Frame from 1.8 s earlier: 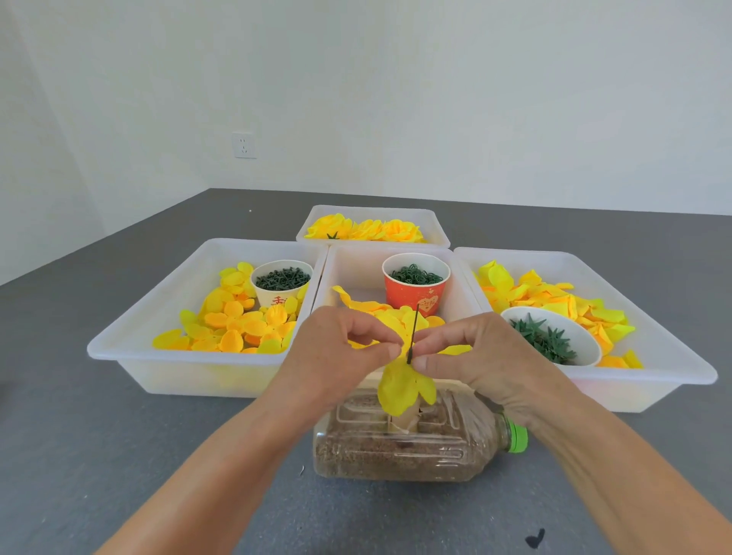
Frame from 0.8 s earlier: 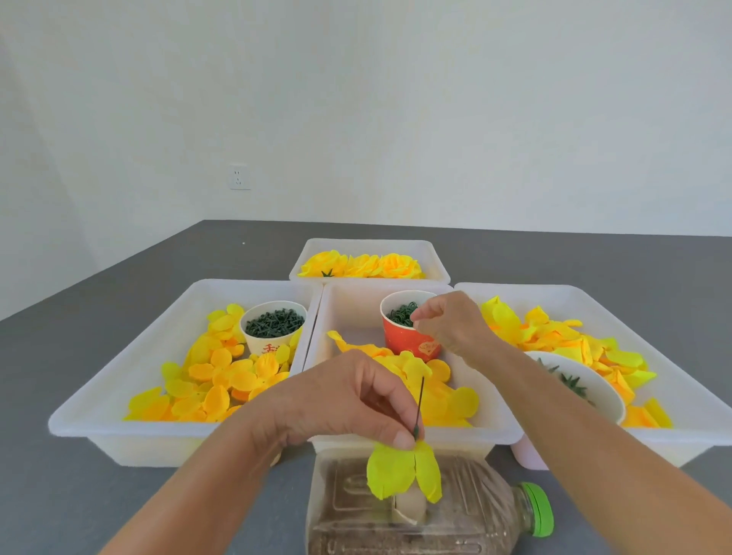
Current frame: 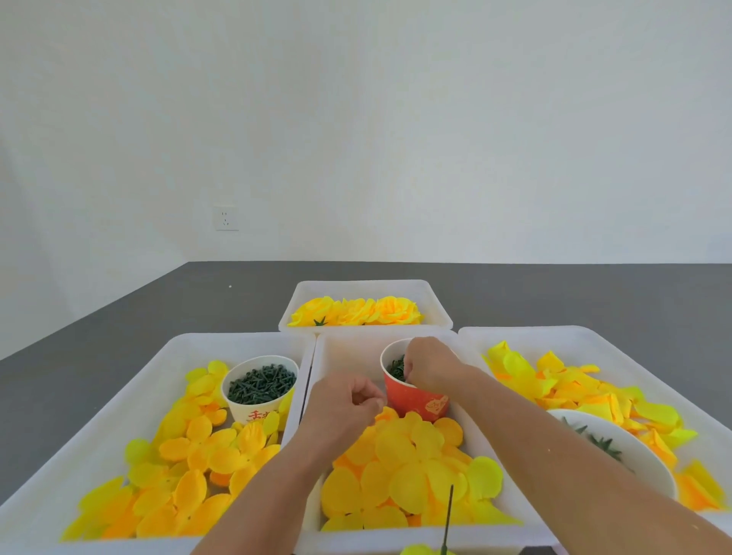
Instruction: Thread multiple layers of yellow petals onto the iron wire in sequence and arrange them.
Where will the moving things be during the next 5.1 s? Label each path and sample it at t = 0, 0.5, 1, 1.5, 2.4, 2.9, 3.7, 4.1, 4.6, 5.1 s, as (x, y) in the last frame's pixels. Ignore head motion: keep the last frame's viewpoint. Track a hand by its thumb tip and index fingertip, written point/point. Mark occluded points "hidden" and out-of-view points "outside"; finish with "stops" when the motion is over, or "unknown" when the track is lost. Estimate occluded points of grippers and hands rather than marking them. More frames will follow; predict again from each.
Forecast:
small green plastic spacer: hidden hidden (424, 349) (482, 392) (460, 490) (453, 497) (448, 497) (450, 505) (454, 512) (451, 514)
left hand: (379, 398)/(386, 402) (382, 403)/(389, 407) (380, 397)/(386, 399) (419, 405)/(433, 412) (461, 516)/(467, 520) (470, 541)/(448, 482) (445, 512)/(450, 477) (436, 510)/(459, 489) (451, 526)/(454, 503) (455, 527)/(449, 506)
right hand: (408, 365)/(406, 360) (414, 379)/(405, 366) (424, 350)/(421, 349) (492, 396)/(472, 384) (453, 530)/(459, 490) (441, 526)/(445, 491) (435, 517)/(439, 488) (442, 534)/(447, 496) (441, 543)/(447, 501) (434, 533)/(444, 504)

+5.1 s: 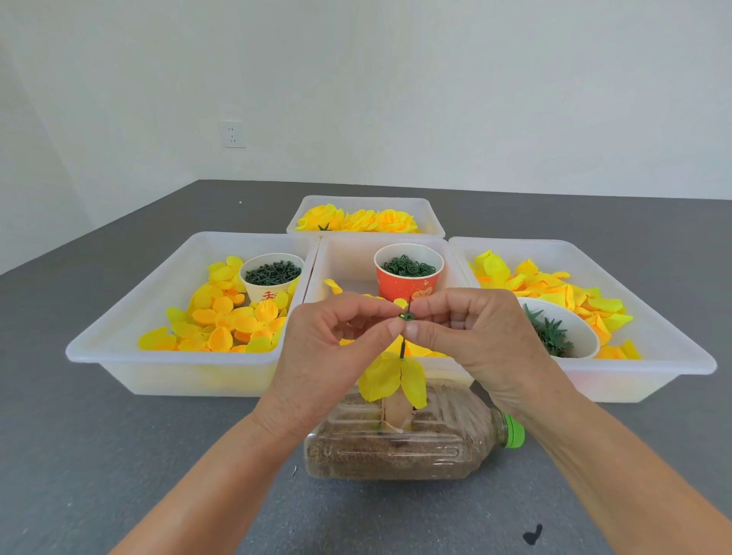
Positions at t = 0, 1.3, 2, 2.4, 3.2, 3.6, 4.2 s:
small green plastic spacer: (407, 317) (403, 349) (400, 354) (401, 351) (399, 358) (398, 362) (399, 367)
left hand: (408, 323)/(406, 310) (399, 349)/(399, 336) (395, 347)/(397, 346) (393, 335)/(390, 359) (420, 337)/(415, 326) (409, 327)/(410, 325) (399, 356)/(400, 354)
right hand: (395, 331)/(404, 313) (392, 368)/(398, 348) (396, 357)/(398, 352) (403, 347)/(400, 344) (389, 353)/(395, 358) (387, 367)/(390, 367) (393, 363)/(400, 359)

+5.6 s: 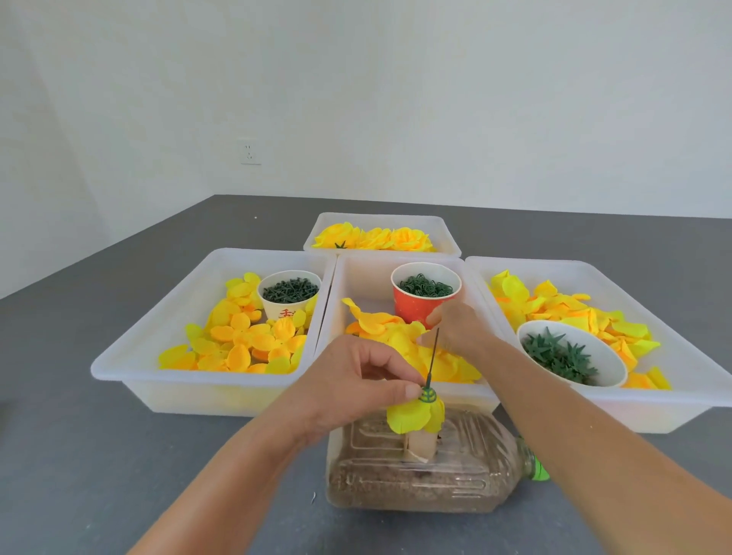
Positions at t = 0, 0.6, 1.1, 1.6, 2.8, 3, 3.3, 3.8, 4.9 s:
yellow four-lobed petal layer: hidden (449, 318) (426, 310) (429, 294) (433, 317) (434, 323) (433, 331) (432, 349) (429, 377)
left hand: (417, 393)/(423, 387) (388, 336)/(390, 345) (398, 304)/(387, 308) (411, 295)/(408, 276) (434, 315)/(427, 300) (431, 322)/(430, 311) (428, 330)/(430, 316) (425, 334)/(426, 331) (409, 431)/(399, 365)
right hand: (417, 338)/(428, 338) (446, 298)/(455, 300) (447, 298)/(442, 291) (444, 288)/(435, 268) (429, 314)/(421, 290) (430, 322)/(414, 303) (431, 329)/(412, 312) (430, 345)/(412, 322) (426, 363)/(402, 346)

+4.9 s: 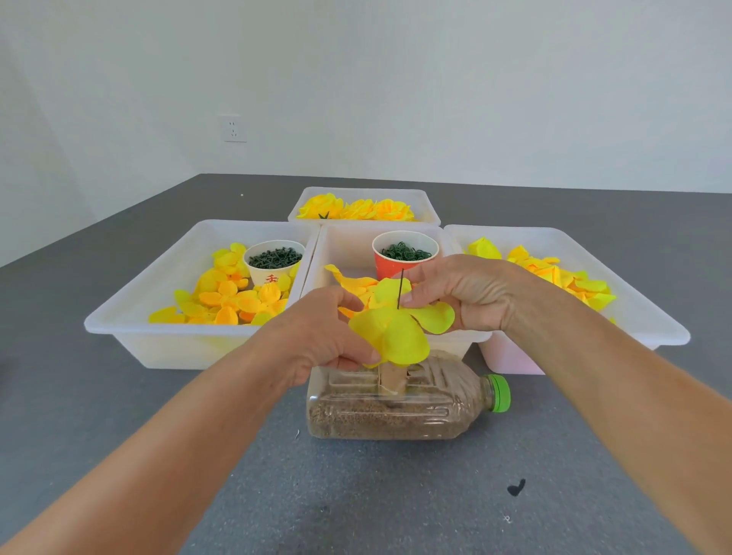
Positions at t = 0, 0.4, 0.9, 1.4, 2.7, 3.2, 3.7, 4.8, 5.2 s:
yellow four-lobed petal layer: (399, 320) (396, 319) (396, 318) (397, 323) (395, 337) (393, 343) stops
yellow four-lobed petal layer: hidden hidden hidden hidden hidden hidden hidden (393, 265) (411, 264)
left hand: (380, 365)/(373, 312) (376, 367)/(378, 317) (389, 298)/(381, 297) (393, 317)/(392, 305) (389, 330)/(387, 302) (391, 323)/(391, 270) (406, 330)/(398, 321) stops
right hand: (396, 307)/(375, 294) (395, 314)/(377, 297) (397, 317)/(379, 303) (399, 319)/(378, 300) (398, 332)/(381, 299) (393, 331)/(395, 283) (406, 329)/(394, 296) (402, 272)/(407, 274) (404, 272)/(416, 272)

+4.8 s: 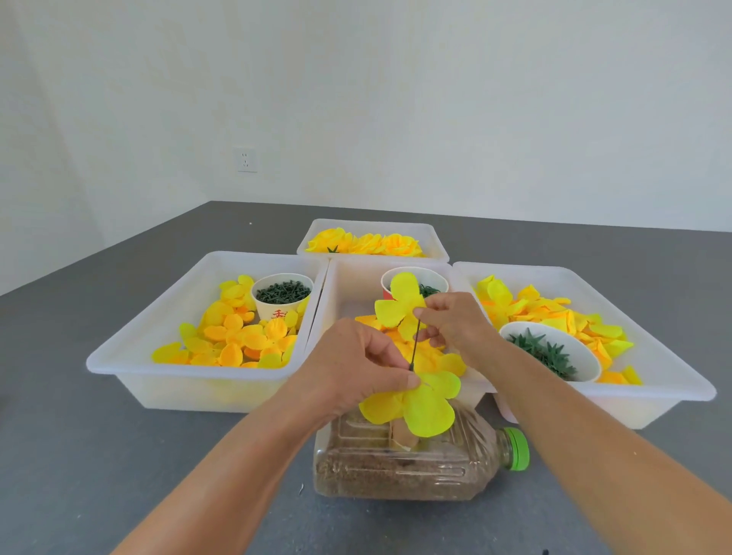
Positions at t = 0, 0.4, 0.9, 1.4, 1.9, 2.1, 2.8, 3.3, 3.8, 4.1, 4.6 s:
yellow four-lobed petal layer: (404, 306) (423, 306) (431, 311) (432, 317) (429, 314) (428, 324) (429, 317) (411, 319) (404, 347) (404, 346) (401, 366)
left hand: (419, 383)/(411, 375) (419, 382)/(409, 374) (420, 382)/(412, 377) (418, 381)/(410, 380) (419, 380)/(413, 377) (419, 382)/(413, 376) (419, 382)/(414, 377) (417, 380)/(414, 376) (415, 379)/(414, 375) (410, 384)/(413, 366) (393, 388)/(399, 367)
right hand: (413, 313)/(418, 315) (416, 314)/(428, 315) (425, 321)/(437, 318) (430, 321)/(421, 304) (433, 324)/(433, 302) (431, 324)/(434, 314) (428, 318)/(422, 314) (414, 325)/(400, 301) (434, 329)/(407, 323) (438, 323)/(414, 316) (432, 338)/(412, 339)

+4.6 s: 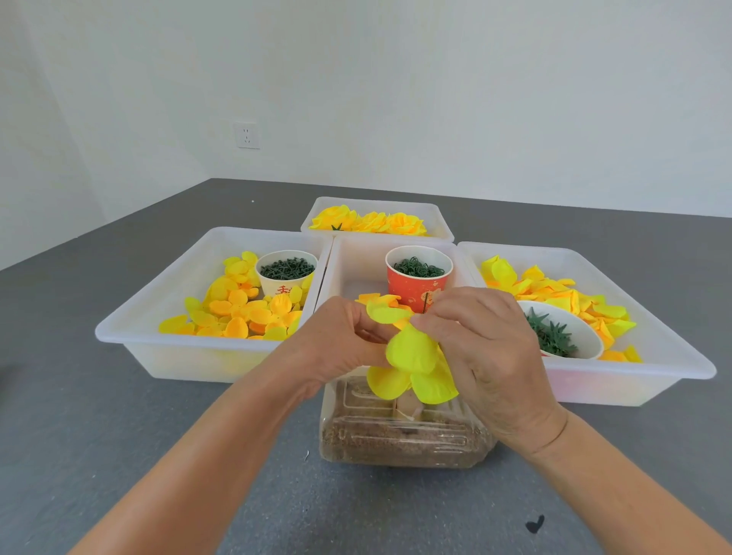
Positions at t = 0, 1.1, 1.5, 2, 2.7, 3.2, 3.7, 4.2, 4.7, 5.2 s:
yellow four-lobed petal layer: (414, 381) (423, 396) (423, 396) (423, 396) (424, 400) (424, 401) (425, 403) (426, 400) stops
yellow four-lobed petal layer: (408, 338) (406, 367) (406, 369) (407, 371) (413, 375) (413, 378) (410, 382) (417, 377) stops
left hand: (398, 360)/(405, 340) (394, 348)/(404, 341) (395, 351)/(406, 348) (388, 355)/(405, 351) (412, 352)/(413, 348) (427, 355)/(419, 347) (425, 359)/(417, 360) (423, 354)/(420, 356) stops
right hand: (440, 310)/(419, 312) (444, 349)/(414, 346) (437, 369)/(412, 353) (416, 359)/(408, 361) (416, 356)/(428, 324) (426, 360)/(425, 313) (424, 364)/(428, 323) (519, 283)/(515, 275) (509, 286)/(493, 278) (529, 259)/(534, 248)

